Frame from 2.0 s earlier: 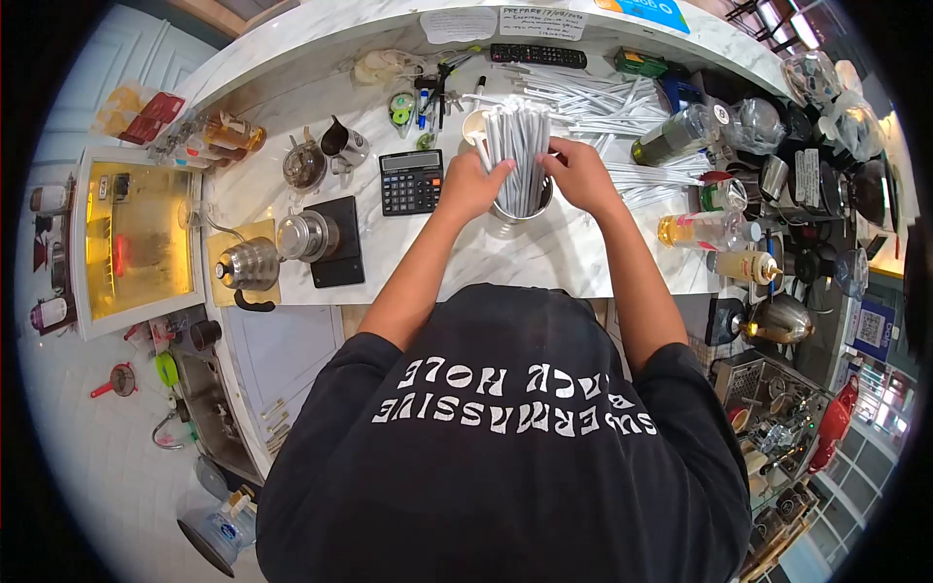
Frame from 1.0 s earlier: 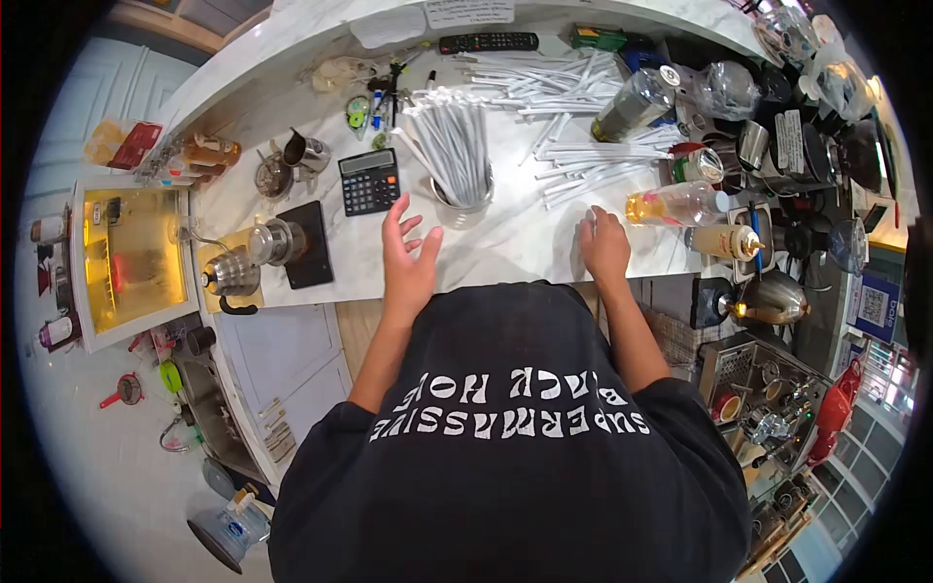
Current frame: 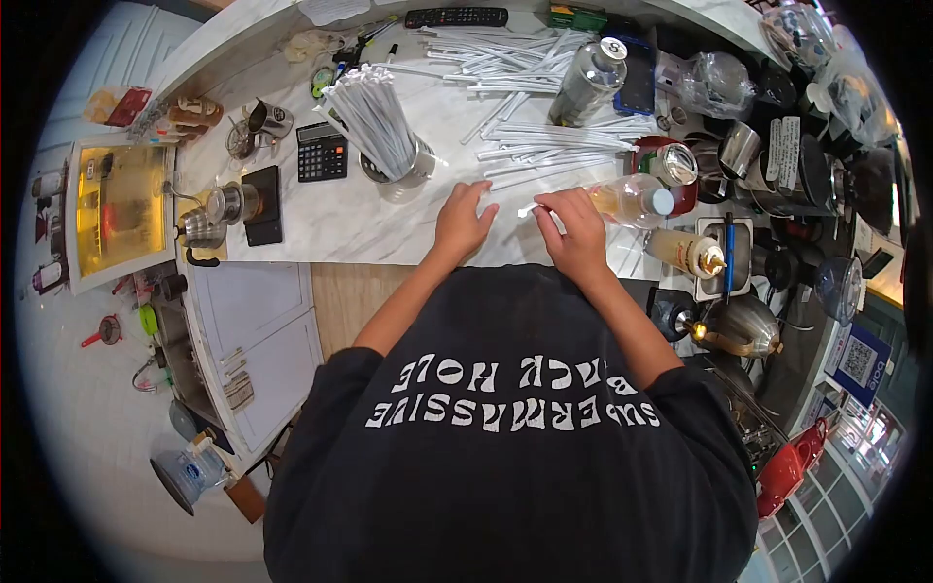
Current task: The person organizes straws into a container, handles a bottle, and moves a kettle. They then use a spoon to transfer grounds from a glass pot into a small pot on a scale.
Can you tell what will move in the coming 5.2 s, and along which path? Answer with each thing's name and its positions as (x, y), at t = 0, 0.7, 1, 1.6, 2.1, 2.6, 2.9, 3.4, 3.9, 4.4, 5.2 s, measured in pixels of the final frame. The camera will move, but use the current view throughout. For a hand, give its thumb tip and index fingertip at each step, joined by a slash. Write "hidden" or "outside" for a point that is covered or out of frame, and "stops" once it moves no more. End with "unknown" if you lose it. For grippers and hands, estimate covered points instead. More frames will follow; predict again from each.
white wrapped straw: (536, 208) (547, 198) (513, 181) (374, 123) hidden hidden hidden hidden hidden hidden hidden
white wrapped straw: (531, 178) (487, 202) (396, 221) (202, 279) (162, 231) hidden hidden hidden hidden hidden hidden
white wrapped straw: hidden hidden hidden hidden hidden hidden hidden hidden hidden (528, 165) (550, 171)
left hand: (494, 203)/(489, 184) (442, 223)/(438, 219) (382, 232)/(379, 226) (239, 252)/(231, 247) (211, 178)/(205, 174) (336, 112)/(302, 88) (351, 141)/(342, 124) (368, 130)/(369, 121) (371, 145)/(367, 128) (363, 212)/(356, 196) (485, 185)/(469, 162)
right hand: (538, 208)/(540, 197) (543, 198)/(547, 186) (506, 185)/(510, 172) (379, 109)/(391, 93) (419, 141)/(435, 121) (446, 164)/(459, 149) (412, 136)/(426, 118) (396, 122)/(406, 115) (395, 137)/(408, 118) (523, 175)/(527, 159) (553, 167)/(548, 159)

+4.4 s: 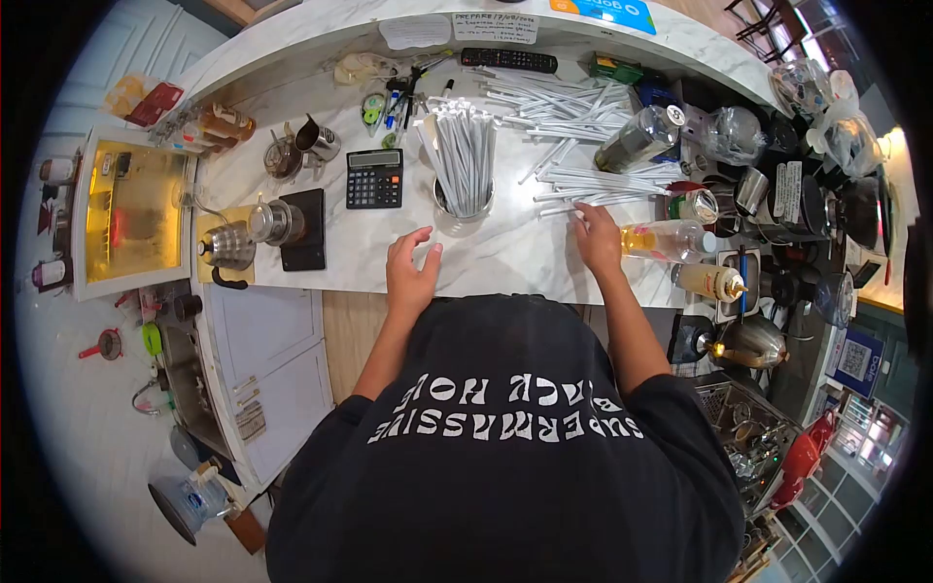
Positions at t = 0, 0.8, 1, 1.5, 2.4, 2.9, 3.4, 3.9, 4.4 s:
white wrapped straw: (580, 207) (629, 217) (641, 215) (645, 226) (478, 182) hidden hidden hidden hidden
white wrapped straw: hidden (601, 201) (600, 200) (572, 233) (344, 278) (412, 150) (432, 151) hidden hidden
white wrapped straw: hidden hidden hidden hidden hidden hidden hidden (597, 190) (572, 212)
left hand: (436, 244)/(428, 227) (543, 224)/(528, 201) (550, 207)/(540, 186) (513, 240)/(507, 234) (339, 263)/(329, 265) (427, 153)/(413, 147) (438, 163)/(421, 150) (440, 224)/(422, 202) (487, 234)/(481, 224)
right hand: (576, 216)/(579, 201) (632, 213)/(627, 206) (644, 215)/(641, 207) (674, 211)/(667, 201) (480, 172)/(478, 167) (482, 165)/(485, 156) (480, 185)/(488, 169) (576, 196)/(581, 186) (576, 217)/(575, 207)

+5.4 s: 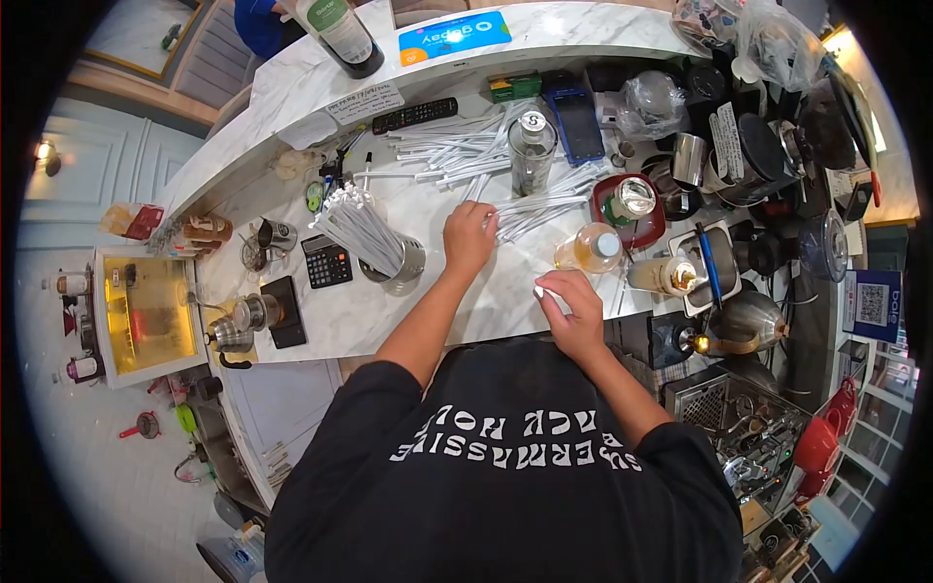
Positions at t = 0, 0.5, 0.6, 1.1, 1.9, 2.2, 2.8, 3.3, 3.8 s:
white wrapped straw: (541, 293) (492, 278) (465, 260) (361, 244) hidden hidden hidden hidden hidden
white wrapped straw: (522, 208) (387, 275) (369, 292) (302, 298) (347, 239) hidden hidden hidden hidden
left hand: (495, 216)/(494, 210) (414, 282)/(406, 282) (397, 302)/(390, 302) (327, 301)/(321, 302) (354, 251)/(338, 228) (365, 234)/(357, 210) (364, 265)/(351, 223) (375, 244)/(370, 228) (363, 237)/(366, 221)
right hand: (540, 292)/(541, 279) (500, 273)/(501, 261) (477, 253)/(477, 239) (364, 239)/(366, 221) (383, 244)/(396, 212) (361, 230)/(372, 203) (381, 233)/(386, 203) (384, 231)/(388, 213) (365, 235)/(372, 217)

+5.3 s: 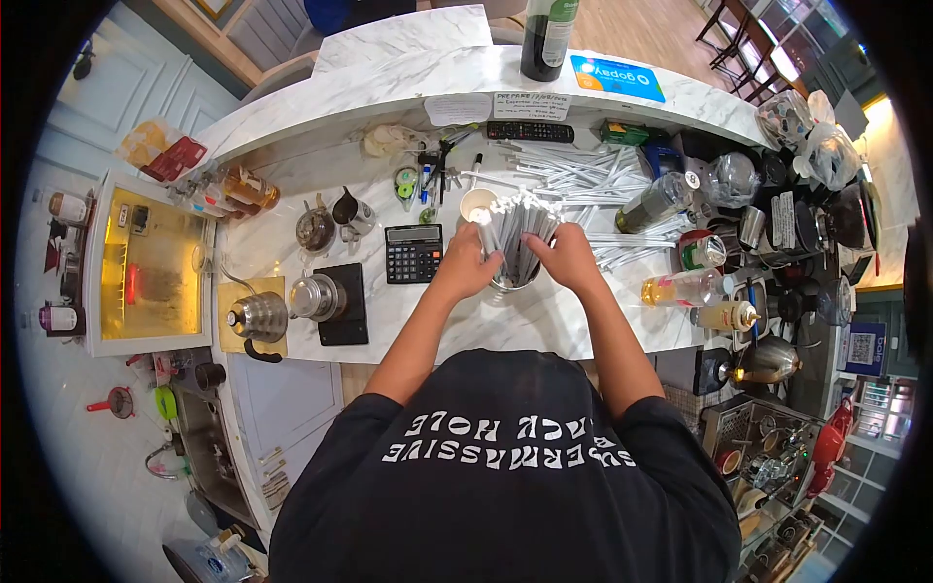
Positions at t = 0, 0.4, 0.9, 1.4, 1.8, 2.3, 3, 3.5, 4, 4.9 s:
white wrapped straw: hidden hidden hidden hidden hidden hidden hidden hidden (622, 260) (663, 306)
left hand: (499, 250)/(499, 228) (496, 252)/(495, 230) (502, 247)/(497, 228) (500, 244)/(495, 228) (498, 245)/(494, 224) (504, 241)/(497, 218) (490, 249)/(482, 239) (477, 270)/(468, 254) (530, 319)/(527, 310) (589, 254)/(589, 239)
right hand: (525, 235)/(532, 230) (515, 242)/(526, 215) (510, 236)/(520, 208) (516, 230)/(523, 207) (515, 229)/(522, 208) (529, 229)/(532, 216) (534, 241)/(539, 230) (566, 267)/(573, 249) (616, 268)/(613, 256) (662, 305)/(663, 296)

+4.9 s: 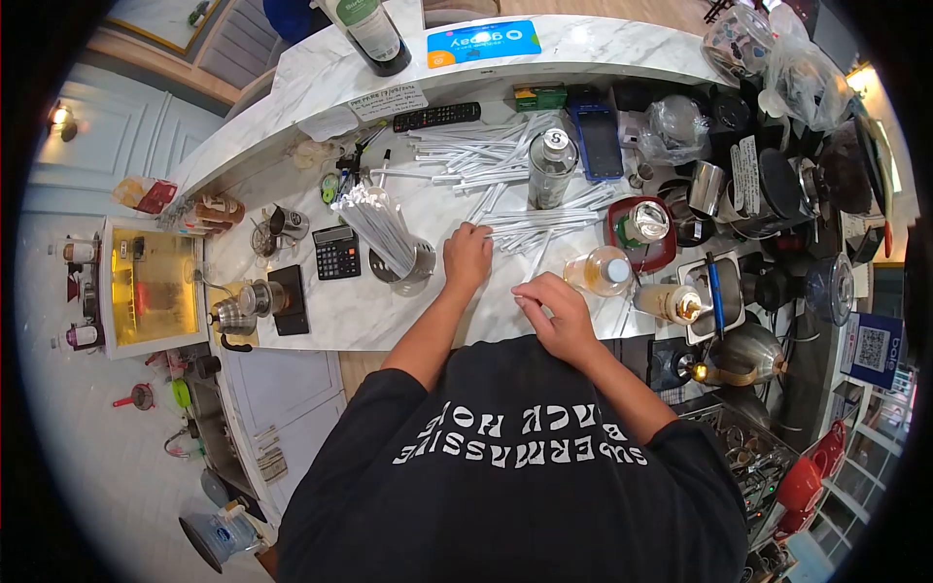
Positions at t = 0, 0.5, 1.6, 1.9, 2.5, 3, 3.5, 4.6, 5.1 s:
white wrapped straw: (520, 299) (527, 285) (455, 297) (355, 259) (379, 233) hidden hidden hidden hidden
white wrapped straw: hidden (511, 233) (388, 306) (348, 284) (350, 231) hidden hidden hidden hidden
white wrapped straw: hidden hidden hidden hidden hidden hidden hidden (533, 284) (558, 301)
left hand: (490, 238)/(488, 222) (480, 240)/(480, 238) (402, 322)/(401, 314) (377, 321)/(375, 313) (368, 265)/(360, 257) (374, 245)/(354, 219) (373, 255)/(341, 221) (484, 267)/(481, 253) (520, 229)/(519, 223)
right hand: (522, 297)/(519, 288) (525, 289)/(522, 279) (476, 293)/(477, 283) (382, 233)/(381, 218) (388, 220)/(383, 202) (394, 239)/(408, 213) (417, 252)/(426, 224) (530, 283)/(534, 275) (557, 305)/(559, 299)

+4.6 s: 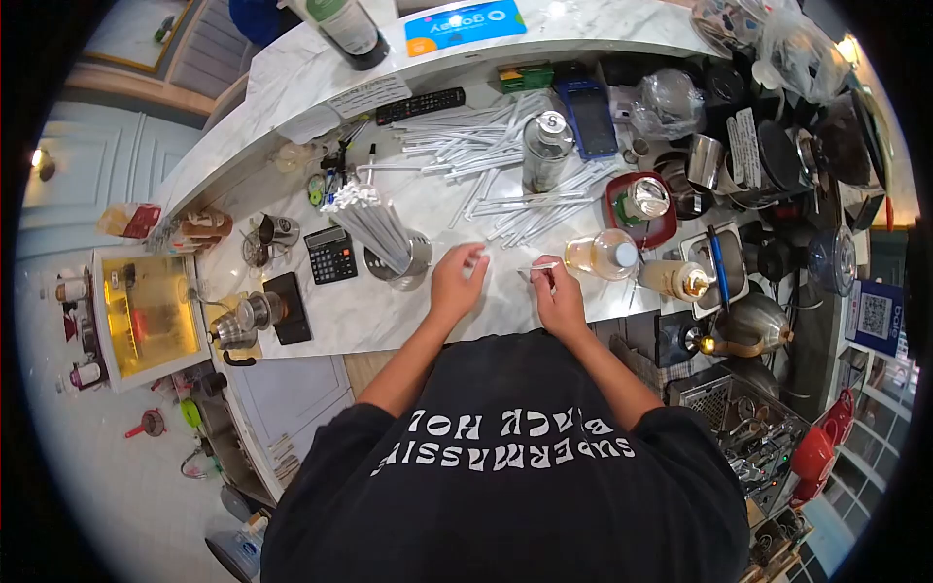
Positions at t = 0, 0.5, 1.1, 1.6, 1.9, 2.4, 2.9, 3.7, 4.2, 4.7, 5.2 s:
white wrapped straw: (536, 271) (564, 287) (510, 282) (378, 251) hidden hidden hidden hidden hidden hidden hidden
white wrapped straw: hidden (539, 205) (439, 277) (330, 278) (323, 247) hidden hidden hidden hidden hidden hidden
left hand: (485, 257)/(480, 243) (517, 214)/(516, 209) (445, 296)/(440, 290) (350, 293)/(344, 289) (341, 269)/(334, 262) (356, 243)/(334, 224) (373, 241)/(360, 224) (366, 237)/(358, 227) (352, 258)/(336, 238) (425, 320)/(410, 296) (485, 344)/(472, 314)
right hand: (534, 270)/(537, 262) (563, 291)/(565, 285) (509, 285)/(514, 278) (375, 248)/(381, 236) (410, 264)/(420, 248) (417, 266)/(427, 253) (376, 228)/(391, 228) (370, 236)/(381, 236) (407, 282)/(410, 268) (610, 286)/(636, 269) (603, 272)/(620, 244)

